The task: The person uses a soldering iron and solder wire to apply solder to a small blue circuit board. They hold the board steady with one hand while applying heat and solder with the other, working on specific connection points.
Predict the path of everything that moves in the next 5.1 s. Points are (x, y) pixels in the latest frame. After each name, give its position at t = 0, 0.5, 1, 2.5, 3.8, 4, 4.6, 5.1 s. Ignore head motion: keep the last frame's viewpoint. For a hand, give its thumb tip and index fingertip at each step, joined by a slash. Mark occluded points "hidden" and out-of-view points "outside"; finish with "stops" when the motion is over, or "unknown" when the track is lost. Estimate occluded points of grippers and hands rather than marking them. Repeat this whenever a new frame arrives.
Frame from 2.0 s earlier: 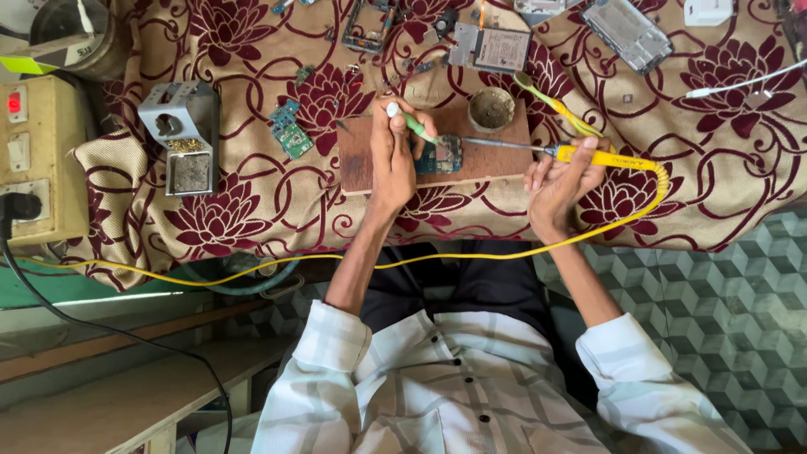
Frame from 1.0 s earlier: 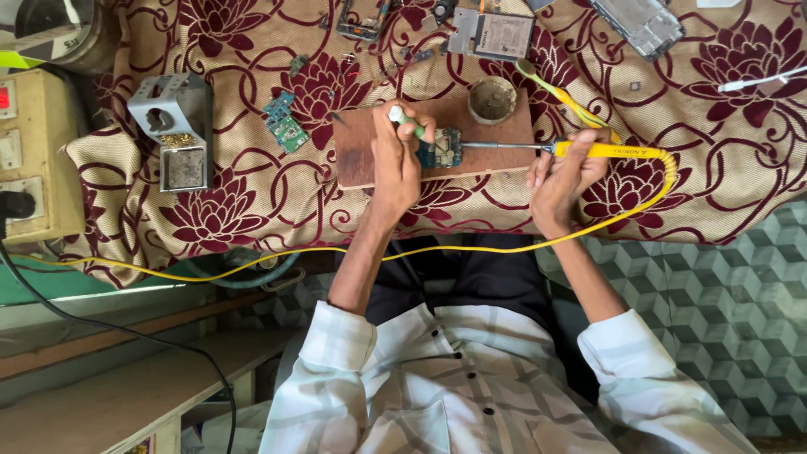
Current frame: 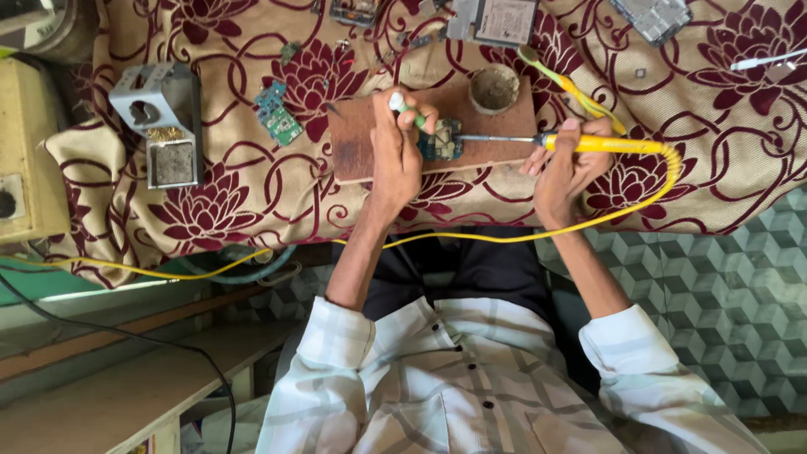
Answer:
yellow soldering iron: (561, 143) (563, 141) (564, 140) (548, 146) (554, 159) (558, 154) (569, 145) (567, 147)
green screwdriver with white cap: (414, 116) (412, 115) (409, 114) (411, 110) (396, 121) (399, 123) (402, 120) (410, 124)
left hand: (403, 111)/(411, 101) (402, 114)/(408, 98) (398, 119)/(404, 100) (396, 102)/(407, 95) (383, 105)/(396, 99) (383, 111)/(395, 109) (392, 113)/(398, 115) (398, 126)/(404, 116)
right hand: (568, 122)/(570, 138) (582, 121)/(576, 135) (582, 121)/(573, 133) (528, 123)/(540, 149) (569, 138)/(564, 153) (568, 136)/(560, 147) (583, 129)/(571, 143) (582, 131)/(569, 144)

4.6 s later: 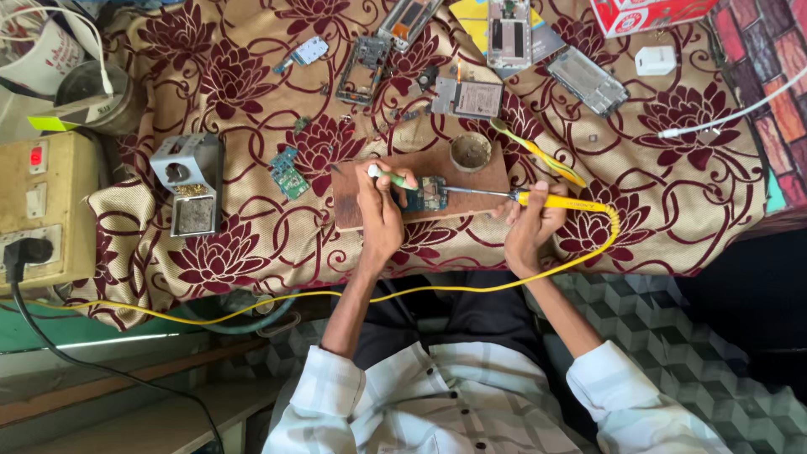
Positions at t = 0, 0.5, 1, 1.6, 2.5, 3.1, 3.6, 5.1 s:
yellow soldering iron: (532, 198) (531, 200) (532, 200) (528, 205) (538, 180) (542, 186) (538, 193) (522, 201)
left hand: (383, 173)/(389, 174) (388, 183)/(393, 175) (390, 181)/(394, 176) (392, 182)/(397, 172) (392, 183)/(397, 177) (392, 186)/(395, 180) stops
right hand: (542, 185)/(534, 197) (542, 187)/(534, 198) (538, 184)/(532, 197) (522, 186)/(526, 200) (538, 165)/(543, 178) (553, 176)/(546, 181) (551, 180)/(542, 189) (516, 184)/(523, 198)

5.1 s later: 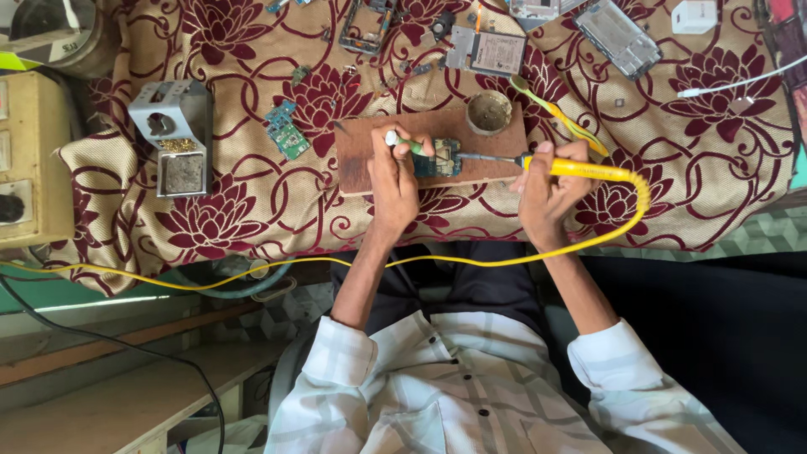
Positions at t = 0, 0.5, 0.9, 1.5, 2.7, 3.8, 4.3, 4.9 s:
yellow soldering iron: (545, 164) (557, 163) (558, 158) (555, 160) (531, 147) (542, 155) (541, 183) (556, 161)
right hand: (540, 144)/(546, 161) (566, 142)/(564, 154) (574, 142)/(564, 149) (563, 140)/(561, 156) (513, 132)/(523, 152) (528, 136)/(537, 153) (528, 175)/(533, 174) (564, 157)/(558, 151)

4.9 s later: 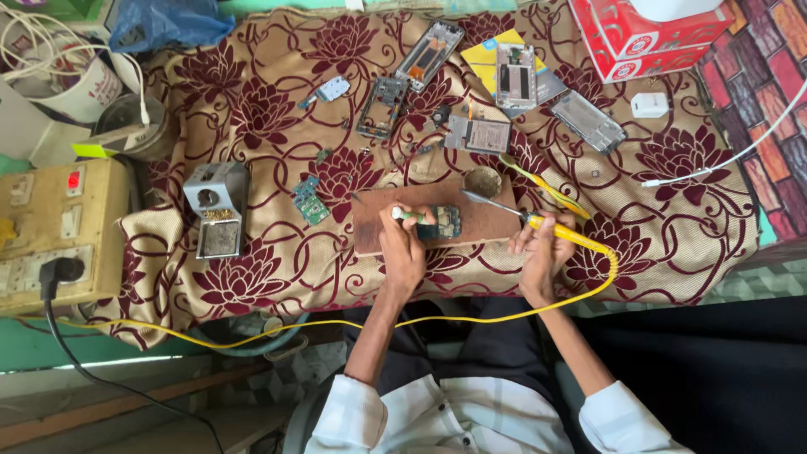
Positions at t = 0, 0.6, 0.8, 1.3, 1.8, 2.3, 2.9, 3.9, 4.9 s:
yellow soldering iron: (542, 224) (523, 232) (525, 230) (526, 232) (533, 231) (533, 221) (541, 210) (538, 218) (535, 231)
left hand: (405, 219)/(406, 209) (402, 211)/(402, 207) (398, 212)/(397, 207) (395, 212)/(395, 210) (396, 205)/(398, 200) (396, 207)/(396, 200) (401, 204)/(402, 198) (403, 211)/(402, 199) (388, 205)/(394, 202)
right hand: (549, 221)/(544, 216) (526, 228)/(522, 223) (529, 226)/(522, 223) (539, 228)/(530, 224) (543, 230)/(528, 219) (536, 222)/(527, 213) (548, 214)/(537, 204) (540, 210)/(529, 225) (536, 220)/(532, 232)

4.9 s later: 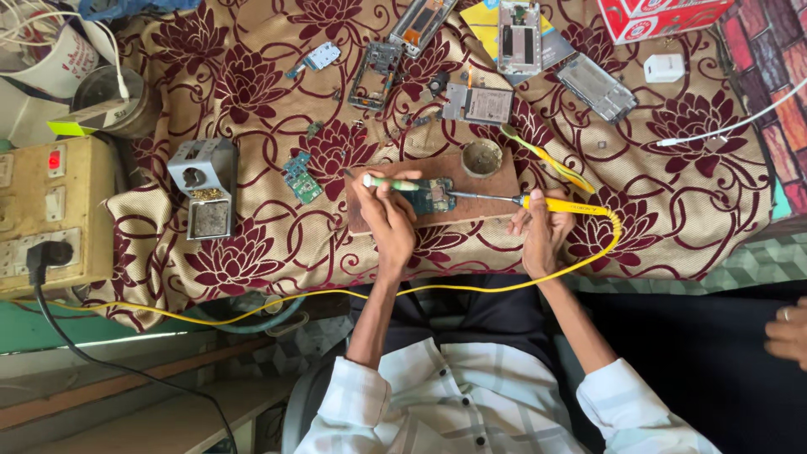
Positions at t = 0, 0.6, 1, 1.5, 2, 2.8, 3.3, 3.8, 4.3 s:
yellow soldering iron: (535, 203) (540, 201) (542, 201) (551, 201) (543, 200) (541, 203) stops
green screwdriver with white cap: (391, 183) (402, 179) (403, 178) (408, 184) stops
left hand: (379, 180)/(385, 176) (387, 175)/(393, 172) (392, 179)/(394, 174) (396, 187)/(400, 180) (399, 195)/(404, 181) stops
right hand: (536, 192)/(531, 205) (546, 190)/(540, 198) (549, 192)/(544, 201) (561, 189)/(558, 193) (551, 188)/(543, 199) (547, 193)/(542, 204) (548, 197)/(540, 206) (538, 195)/(535, 208) (540, 191)/(539, 202)

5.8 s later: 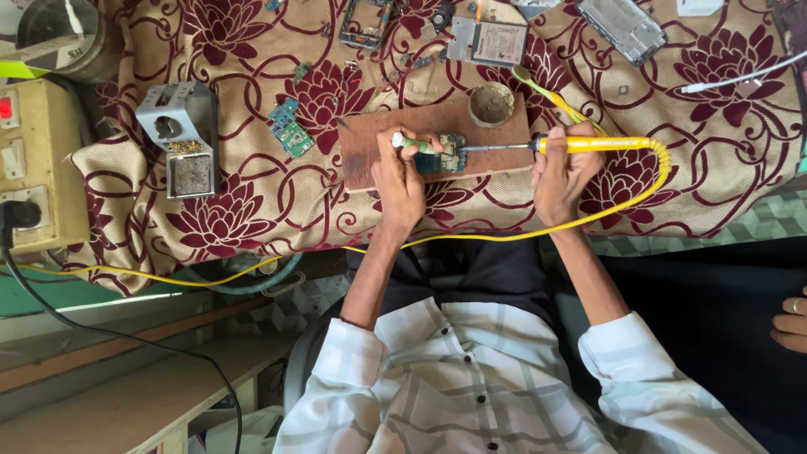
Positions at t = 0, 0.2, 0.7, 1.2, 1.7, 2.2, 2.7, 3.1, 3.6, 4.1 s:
yellow soldering iron: (555, 145) (549, 146) (538, 153) (539, 148) (576, 134) (560, 133) (596, 127) (591, 143) (564, 158) (567, 160)
right hand: (554, 128)/(554, 148) (544, 131)/(547, 147) (523, 141)/(530, 154) (524, 136)/(530, 156) (566, 122)/(569, 131) (548, 119)/(554, 125) (604, 120)/(592, 117) (601, 137)/(586, 133) (575, 151)/(560, 150) (579, 151)/(566, 152)

